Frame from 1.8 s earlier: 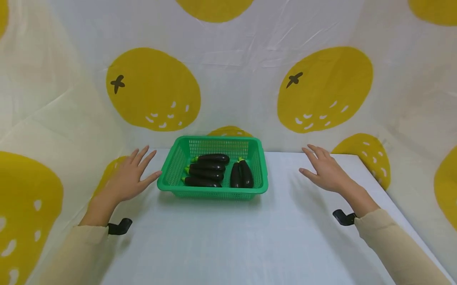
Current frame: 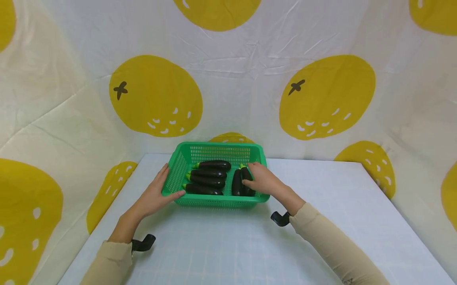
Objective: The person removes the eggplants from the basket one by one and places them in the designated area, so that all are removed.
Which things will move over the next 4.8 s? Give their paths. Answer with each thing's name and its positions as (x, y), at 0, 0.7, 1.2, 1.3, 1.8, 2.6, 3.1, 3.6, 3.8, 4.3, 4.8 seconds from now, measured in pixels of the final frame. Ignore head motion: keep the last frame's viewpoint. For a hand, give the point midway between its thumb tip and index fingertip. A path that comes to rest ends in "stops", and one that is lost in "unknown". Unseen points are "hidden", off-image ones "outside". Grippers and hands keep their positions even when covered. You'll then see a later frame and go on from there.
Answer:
dark purple eggplant: (246, 176) (242, 172) (238, 174) (237, 173) (235, 171) (250, 170) (278, 164) (293, 168) (288, 174) (283, 179) (281, 180)
right hand: (244, 174) (242, 189) (240, 189) (239, 188) (236, 180) (253, 174) (279, 169) (292, 173) (289, 177) (281, 184) (279, 185)

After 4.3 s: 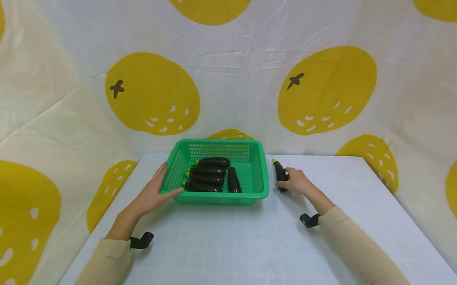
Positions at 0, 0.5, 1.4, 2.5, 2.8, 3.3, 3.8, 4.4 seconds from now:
right hand: (281, 181) (278, 181) (285, 174) (246, 180) (237, 181) (229, 180) (227, 184) (232, 186)

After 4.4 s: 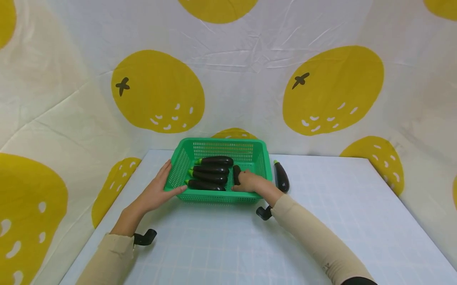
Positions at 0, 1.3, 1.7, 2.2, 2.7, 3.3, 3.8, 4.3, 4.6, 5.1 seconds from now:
dark purple eggplant: (237, 175) (239, 166) (241, 163) (249, 161) (259, 160) (268, 165) (277, 172) (287, 172) (293, 174) (297, 178)
right hand: (235, 186) (237, 165) (241, 161) (248, 160) (259, 159) (269, 164) (279, 170) (289, 174) (295, 174) (299, 178)

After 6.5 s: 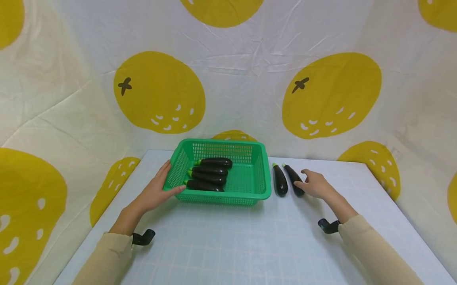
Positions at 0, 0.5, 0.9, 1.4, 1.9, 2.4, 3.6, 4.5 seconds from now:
right hand: (300, 179) (289, 174) (276, 171) (257, 171) (234, 178) (211, 184) (207, 193) (209, 190)

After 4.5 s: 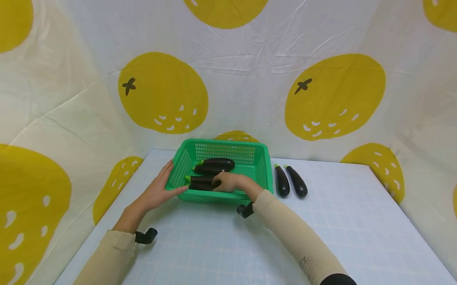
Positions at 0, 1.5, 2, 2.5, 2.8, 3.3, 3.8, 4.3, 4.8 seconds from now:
dark purple eggplant: (206, 184) (234, 176) (252, 171) (274, 166) (286, 165) (300, 165) (311, 169) (314, 176) (311, 179)
right hand: (211, 190) (239, 178) (257, 174) (279, 173) (291, 172) (305, 173) (316, 174) (320, 179) (317, 182)

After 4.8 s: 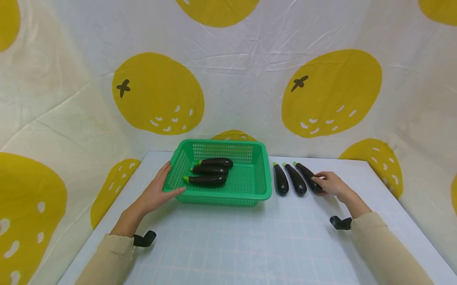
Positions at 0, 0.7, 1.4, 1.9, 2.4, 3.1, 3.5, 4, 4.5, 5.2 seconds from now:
right hand: (316, 180) (319, 180) (303, 172) (276, 173) (257, 175) (226, 180) (215, 181) (202, 180) (204, 180) (215, 186)

